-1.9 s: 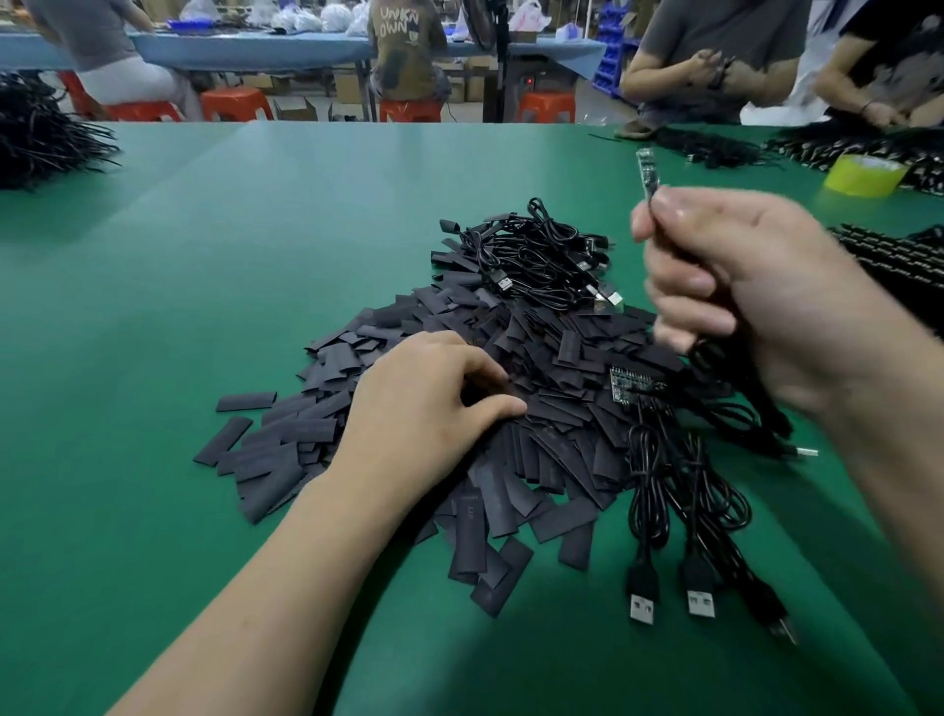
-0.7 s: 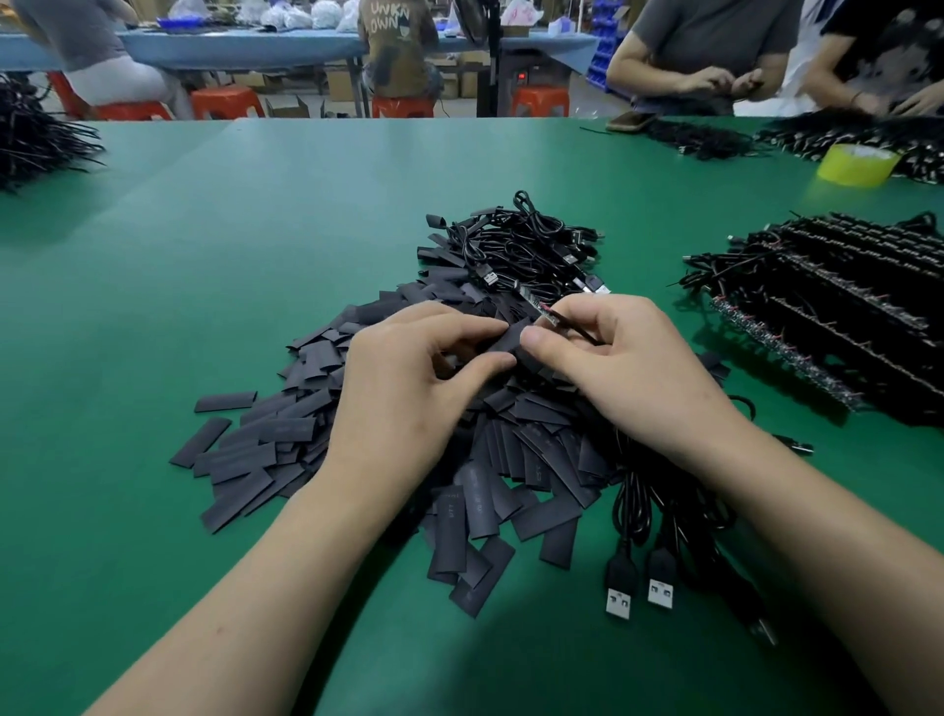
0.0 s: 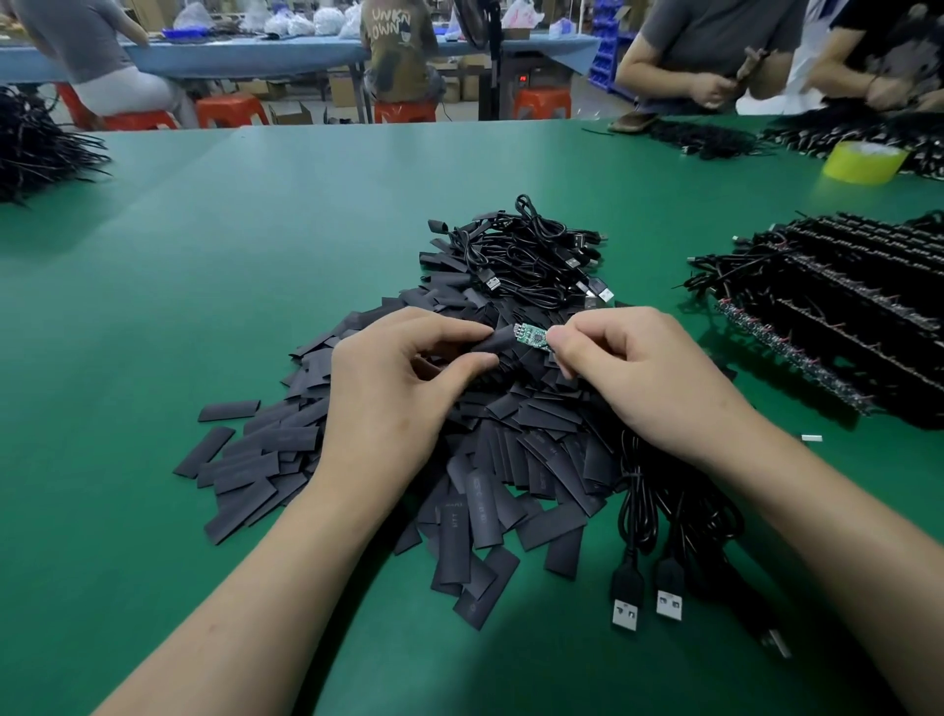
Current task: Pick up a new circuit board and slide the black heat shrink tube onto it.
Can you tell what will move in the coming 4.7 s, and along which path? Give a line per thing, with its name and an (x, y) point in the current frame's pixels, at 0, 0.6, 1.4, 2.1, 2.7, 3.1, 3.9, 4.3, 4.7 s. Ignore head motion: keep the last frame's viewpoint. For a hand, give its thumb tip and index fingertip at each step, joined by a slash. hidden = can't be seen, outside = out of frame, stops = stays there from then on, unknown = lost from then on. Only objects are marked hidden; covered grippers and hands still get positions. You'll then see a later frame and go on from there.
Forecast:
circuit board with black USB cable: (533, 337) (528, 362) (525, 342) (525, 339) (527, 330) (527, 326) (527, 317) (557, 273) (498, 174)
black heat shrink tube: (497, 341) (498, 362) (492, 347) (492, 343) (492, 335) (493, 330) (502, 312) (533, 264) (479, 173)
left hand: (491, 357)/(490, 331) (500, 367)/(502, 343) (504, 361)/(503, 333) (511, 358)/(513, 330) (513, 352)/(515, 323) (509, 347)/(510, 315) (483, 328)/(478, 311) (492, 322)/(486, 298) (496, 326)/(492, 302)
right hand: (549, 328)/(586, 384) (537, 353)/(576, 399) (543, 349)/(539, 346) (546, 344)/(542, 344) (542, 346)/(539, 330) (538, 343)/(536, 324) (544, 337)/(548, 333) (578, 302)/(580, 294) (497, 163)/(516, 147)

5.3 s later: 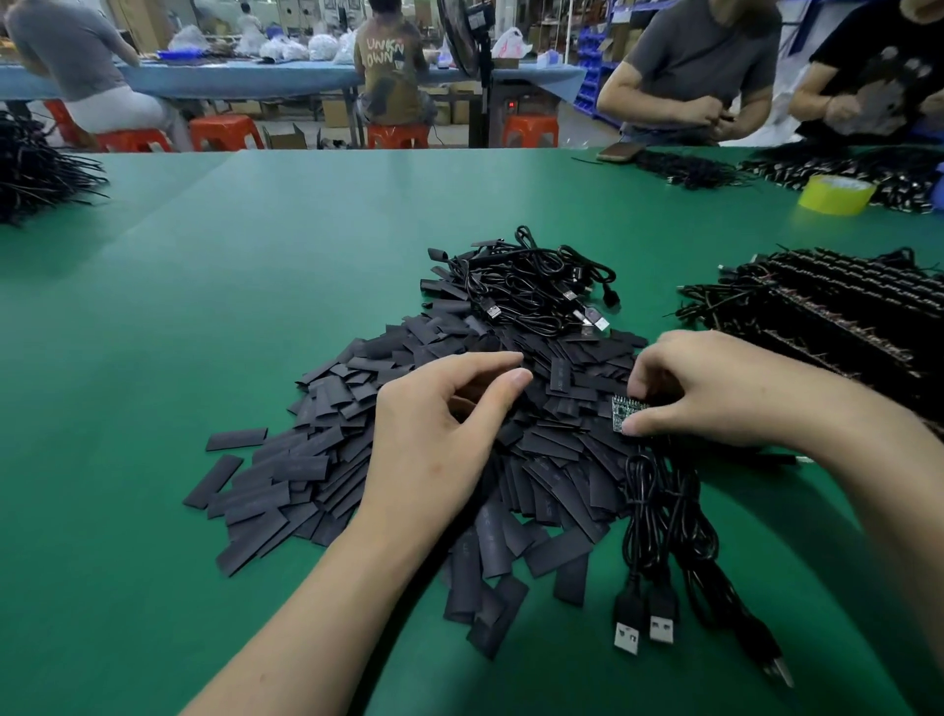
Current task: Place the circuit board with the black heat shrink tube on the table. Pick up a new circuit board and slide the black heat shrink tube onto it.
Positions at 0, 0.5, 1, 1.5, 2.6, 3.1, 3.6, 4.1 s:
circuit board with black USB cable: (619, 413) (543, 397) (529, 378) (552, 395) (514, 366) (610, 259) (559, 366) (570, 341)
black heat shrink tube: hidden hidden hidden hidden hidden hidden (509, 413) (524, 384)
circuit board with black USB cable: (633, 412) (562, 392) (547, 373) (574, 389) hidden (644, 424) hidden hidden
circuit board with black USB cable: (606, 401) (579, 392) (563, 370) (594, 378) hidden (659, 423) hidden hidden
circuit board with black USB cable: (620, 401) (595, 390) (579, 367) (614, 376) hidden (673, 426) hidden hidden
left hand: (517, 373)/(523, 357) (545, 396)/(555, 420) (530, 380)/(546, 397) (547, 395)/(556, 398) (515, 366)/(518, 364) (490, 437)/(537, 440) (508, 426)/(522, 412) (523, 397)/(519, 370)
right hand: (613, 432)/(631, 402) (551, 429)/(558, 375) (598, 438)/(633, 424) (558, 388)/(566, 411) (550, 355)/(548, 376) (623, 272)/(617, 296) (539, 403)/(554, 404) (560, 357)/(555, 399)

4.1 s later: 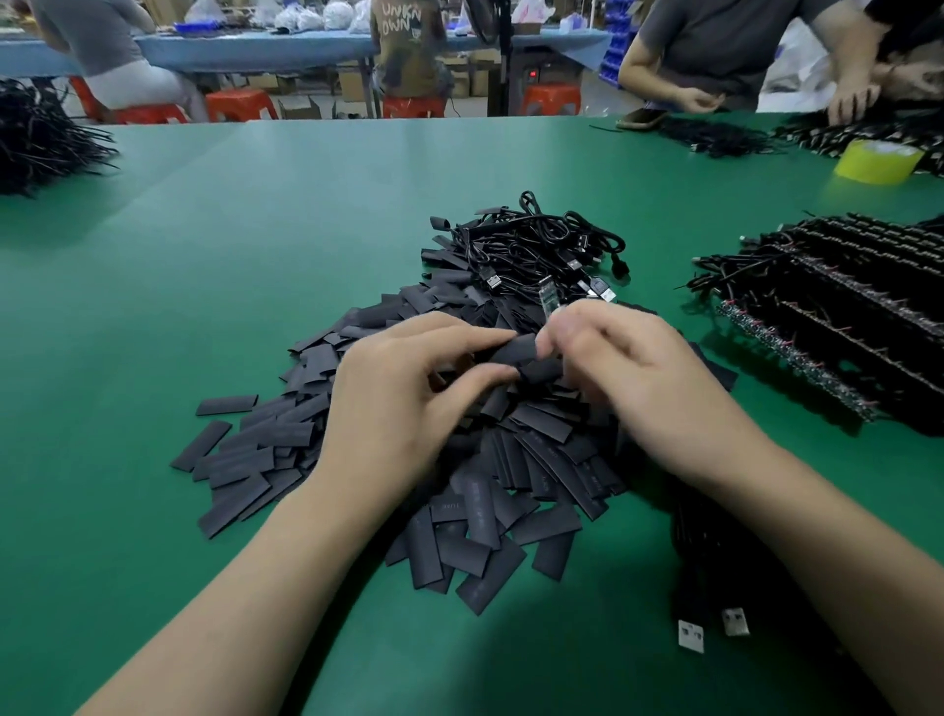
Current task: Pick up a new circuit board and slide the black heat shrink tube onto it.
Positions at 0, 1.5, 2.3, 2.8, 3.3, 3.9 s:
circuit board with black USB cable: (549, 297) (530, 354) (536, 402) (532, 358) (530, 360) (535, 344)
black heat shrink tube: (513, 351) (497, 356) (515, 405) (496, 358) (496, 357) (502, 346)
left hand: (511, 365)/(509, 336) (498, 366)/(500, 340) (518, 411)/(525, 381) (506, 366)/(508, 341) (511, 363)/(518, 341) (509, 351)/(514, 326)
right hand: (547, 320)/(545, 367) (541, 357)/(593, 398) (535, 398)/(584, 432) (547, 360)/(545, 358) (541, 368)/(543, 361) (534, 360)/(544, 341)

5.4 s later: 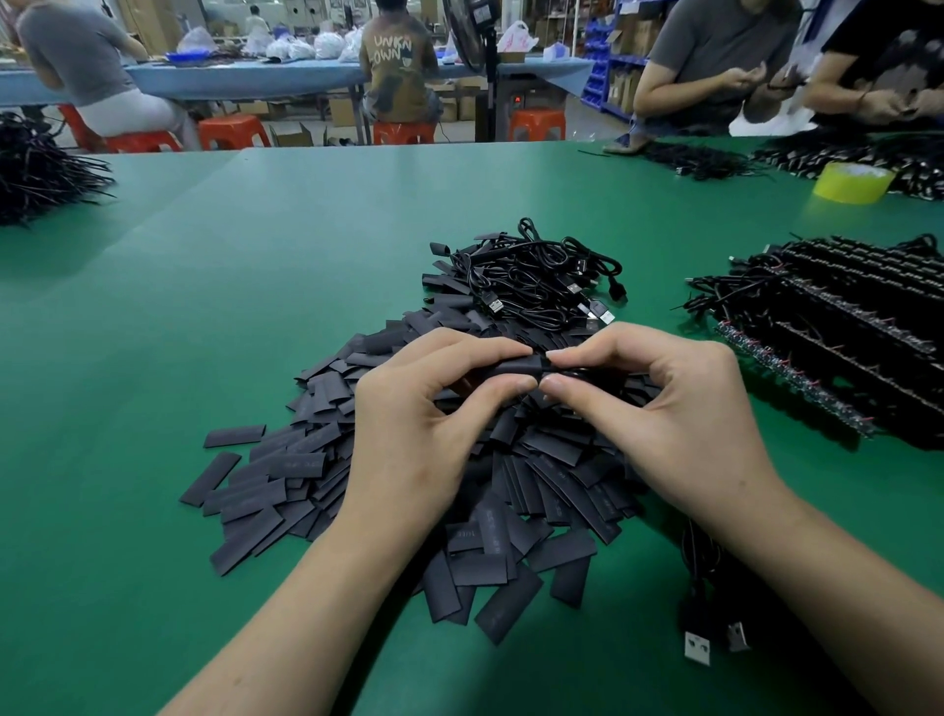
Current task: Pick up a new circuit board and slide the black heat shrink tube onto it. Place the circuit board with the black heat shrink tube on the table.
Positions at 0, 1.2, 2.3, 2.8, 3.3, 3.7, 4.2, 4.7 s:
circuit board with black USB cable: (543, 363) (534, 358) (505, 349) (525, 204) (513, 234) hidden hidden hidden
black heat shrink tube: (515, 366) (506, 342) (473, 336) (505, 187) (499, 227) hidden hidden hidden
circuit board with black USB cable: hidden hidden hidden (655, 411) (656, 419) (547, 391) (527, 388) (530, 390)
circuit board with black USB cable: hidden hidden hidden (670, 411) (670, 419) (564, 389) (545, 382) (576, 378)
circuit board with black USB cable: hidden hidden hidden (685, 411) (685, 419) (581, 389) (564, 377) (597, 373)
left hand: (521, 374)/(523, 349) (528, 367)/(487, 310) (495, 350)/(464, 323) (504, 375)/(500, 383) (508, 353)/(519, 410) (569, 399)/(556, 418) (539, 396)/(539, 402) (528, 375)/(536, 382)
right hand: (548, 381)/(554, 367) (541, 385)/(541, 365) (543, 384)/(545, 372) (535, 201)/(557, 177) (642, 417)/(681, 408) (556, 385)/(565, 369) (547, 392)/(540, 404) (589, 375)/(587, 378)

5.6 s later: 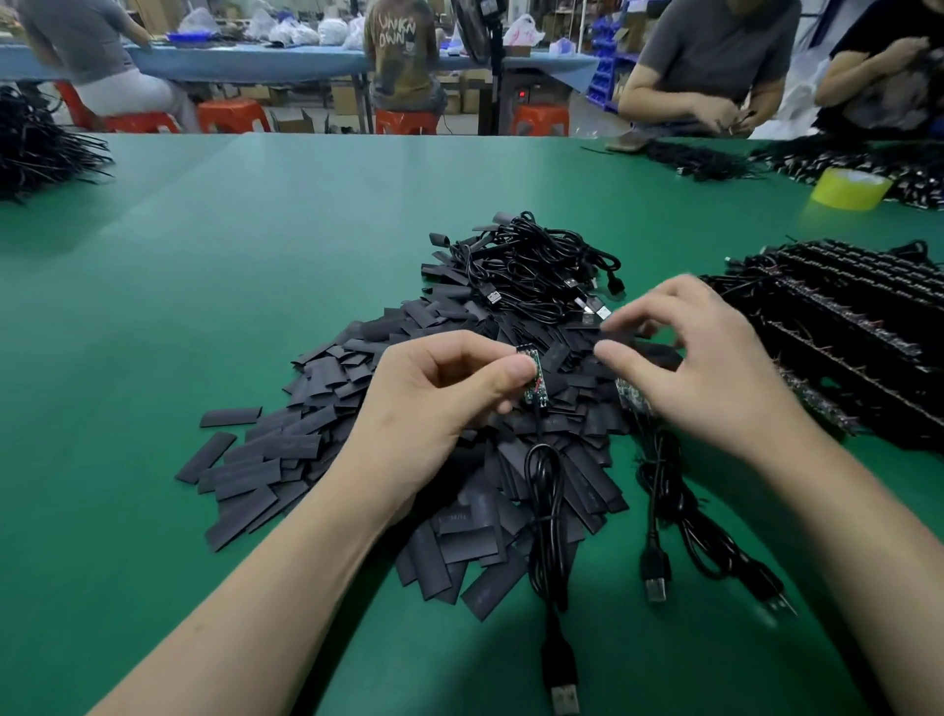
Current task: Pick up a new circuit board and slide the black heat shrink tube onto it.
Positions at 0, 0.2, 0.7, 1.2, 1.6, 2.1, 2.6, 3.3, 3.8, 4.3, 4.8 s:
circuit board with black USB cable: (534, 376) (524, 369) (624, 263) (548, 345) (559, 332) (538, 365) (534, 394) (543, 406) (534, 371) (532, 371) (530, 358)
black heat shrink tube: hidden hidden hidden (531, 385) (519, 370) (504, 363) (507, 390) (524, 407) (498, 370) (496, 371) (492, 359)
left hand: (538, 363)/(531, 371) (526, 360)/(522, 364) (558, 435)/(543, 419) (515, 374)/(527, 377) (519, 383)/(514, 355) (501, 375)/(502, 359) (501, 393)/(505, 368) (526, 410)/(534, 386) (515, 376)/(523, 359) (516, 380)/(525, 361) (514, 368)/(520, 347)
right hand: (598, 347)/(603, 345) (532, 383)/(534, 406) (635, 282)/(631, 314) (534, 374)/(543, 400) (564, 329)/(553, 381) (553, 362)/(580, 409) (541, 389)/(577, 430) (538, 392)/(550, 440) (551, 371)/(552, 375) (551, 373)/(546, 376) (544, 376)/(546, 365)

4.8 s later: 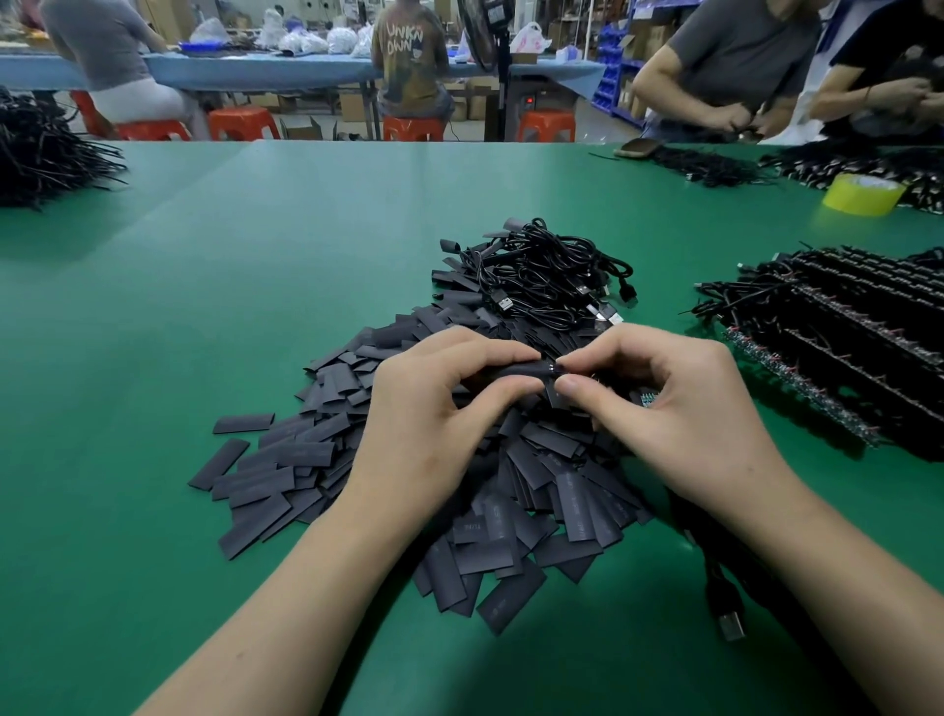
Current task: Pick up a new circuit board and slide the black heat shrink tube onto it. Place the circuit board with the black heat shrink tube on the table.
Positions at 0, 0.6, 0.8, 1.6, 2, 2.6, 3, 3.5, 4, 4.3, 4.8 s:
circuit board with black USB cable: (553, 369) (546, 360) (546, 356) (524, 346) (575, 241) (462, 251) stops
black heat shrink tube: (518, 371) (517, 348) (514, 343) (497, 328) (550, 235) (455, 236) stops
circuit board with black USB cable: hidden hidden hidden hidden (656, 414) (656, 414) (636, 393) (539, 371) (545, 386) (528, 370) (521, 355)
circuit board with black USB cable: hidden hidden hidden hidden (672, 413) (672, 413) (653, 391) (556, 368) (566, 387) (649, 339) (560, 357)
left hand: (529, 377)/(535, 355) (522, 358)/(499, 320) (525, 353)/(495, 321) (511, 356)/(480, 312) (533, 362)/(471, 286) (537, 366)/(501, 310) (551, 391)/(548, 360) (551, 382)/(552, 387) (549, 387)/(560, 396) (536, 362)/(539, 371) (534, 356)/(518, 364)
right hand: (559, 384)/(562, 373) (559, 377)/(560, 372) (559, 376)/(557, 371) (543, 401)/(549, 362) (589, 270)/(593, 252) (623, 396)/(654, 386) (621, 388)/(642, 380) (548, 375)/(554, 385) (563, 382)/(558, 387) (642, 318)/(610, 326) (576, 337)/(566, 344)

